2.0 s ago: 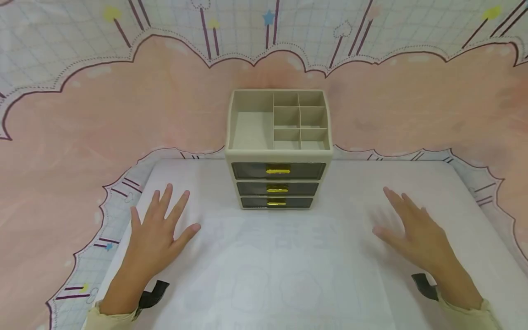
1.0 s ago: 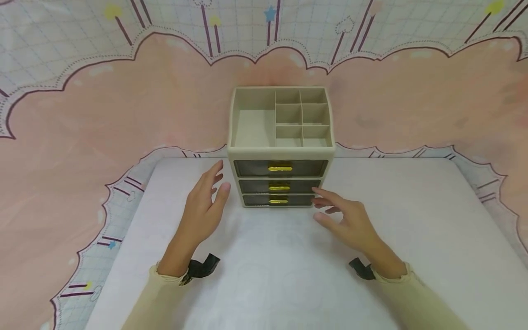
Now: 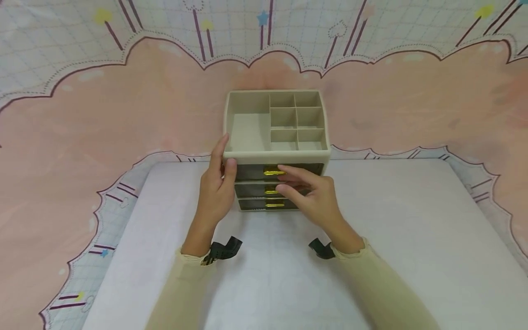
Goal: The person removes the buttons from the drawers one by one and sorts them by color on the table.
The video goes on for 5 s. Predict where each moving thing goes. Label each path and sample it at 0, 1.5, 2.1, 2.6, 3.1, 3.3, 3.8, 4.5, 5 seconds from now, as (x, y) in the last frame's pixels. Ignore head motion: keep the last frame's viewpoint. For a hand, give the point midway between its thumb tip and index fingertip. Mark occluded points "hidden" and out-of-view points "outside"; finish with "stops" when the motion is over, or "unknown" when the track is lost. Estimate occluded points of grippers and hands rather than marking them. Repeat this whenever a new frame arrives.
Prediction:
translucent gray drawer with gold handle: (275, 171) (274, 172) (275, 181) (277, 188) (277, 193) stops
blue button with white base: hidden hidden (255, 182) (255, 182) (255, 182) (255, 182) (255, 182) (255, 182) (251, 194)
right hand: (272, 180) (264, 176) (265, 188) (266, 206) (267, 217) (267, 220) (273, 225) (243, 191) (242, 194)

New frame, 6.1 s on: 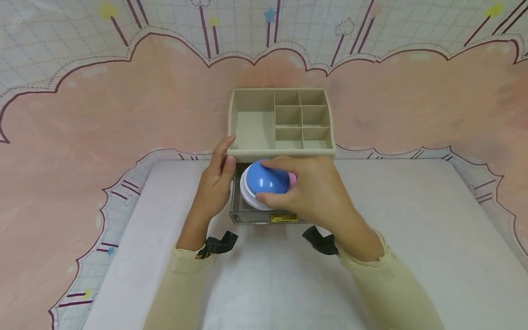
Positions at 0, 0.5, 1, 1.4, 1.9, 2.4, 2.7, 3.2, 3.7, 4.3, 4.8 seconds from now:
blue button with white base: (265, 183) (328, 162) (376, 149) (356, 167) (343, 181) (341, 185) stops
right hand: (253, 182) (318, 158) (368, 142) (348, 165) (333, 180) (333, 183) (332, 185) (333, 180) (336, 170) (295, 180) (286, 184)

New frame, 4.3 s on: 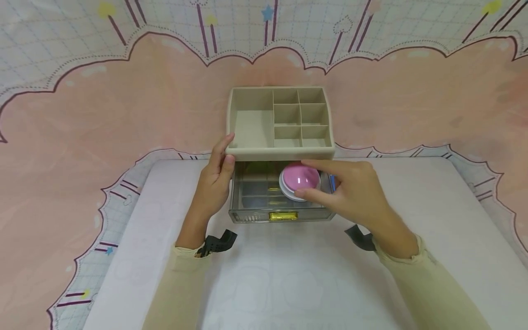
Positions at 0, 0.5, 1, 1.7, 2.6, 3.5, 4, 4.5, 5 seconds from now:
pink button with white base: (299, 181) (299, 181) (297, 186) (297, 189) (297, 183) (351, 168) (365, 181) (353, 200) (350, 207)
right hand: (294, 179) (285, 182) (286, 188) (287, 188) (288, 183) (347, 163) (361, 177) (346, 198) (344, 205)

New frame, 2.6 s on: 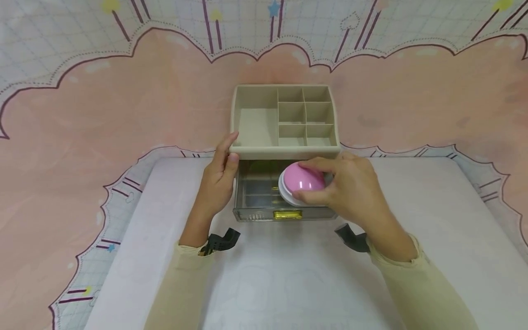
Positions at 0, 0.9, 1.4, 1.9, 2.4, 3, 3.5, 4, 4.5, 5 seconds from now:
pink button with white base: (302, 182) (358, 167) (372, 181) (357, 200) (355, 207) (352, 213) stops
right hand: (292, 182) (353, 163) (366, 176) (350, 197) (347, 204) (346, 210) (344, 212) (344, 209) (345, 193) (320, 202)

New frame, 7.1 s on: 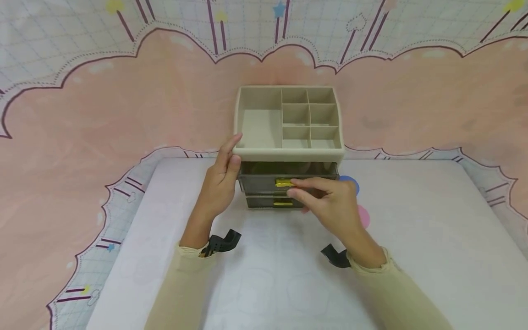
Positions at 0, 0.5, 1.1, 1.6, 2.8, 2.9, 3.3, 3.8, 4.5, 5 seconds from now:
translucent gray drawer with gold handle: hidden (285, 189) (285, 189) (285, 189) (285, 190) (285, 190) (285, 193) (286, 200) (287, 207) (287, 208)
right hand: (285, 190) (283, 180) (280, 171) (281, 190) (278, 192) (278, 193) (278, 197) (280, 211) (282, 227) (282, 234)

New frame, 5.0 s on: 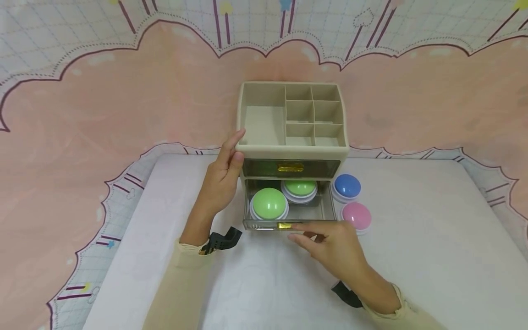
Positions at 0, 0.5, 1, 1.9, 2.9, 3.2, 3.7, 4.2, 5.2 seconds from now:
green button with white base: (269, 204) (269, 204) (269, 206) (270, 201) (325, 208) (365, 222) (373, 250) (366, 255) (365, 255)
right hand: (285, 233) (262, 201) (259, 204) (258, 200) (319, 206) (358, 223) (365, 250) (358, 255) (332, 209)

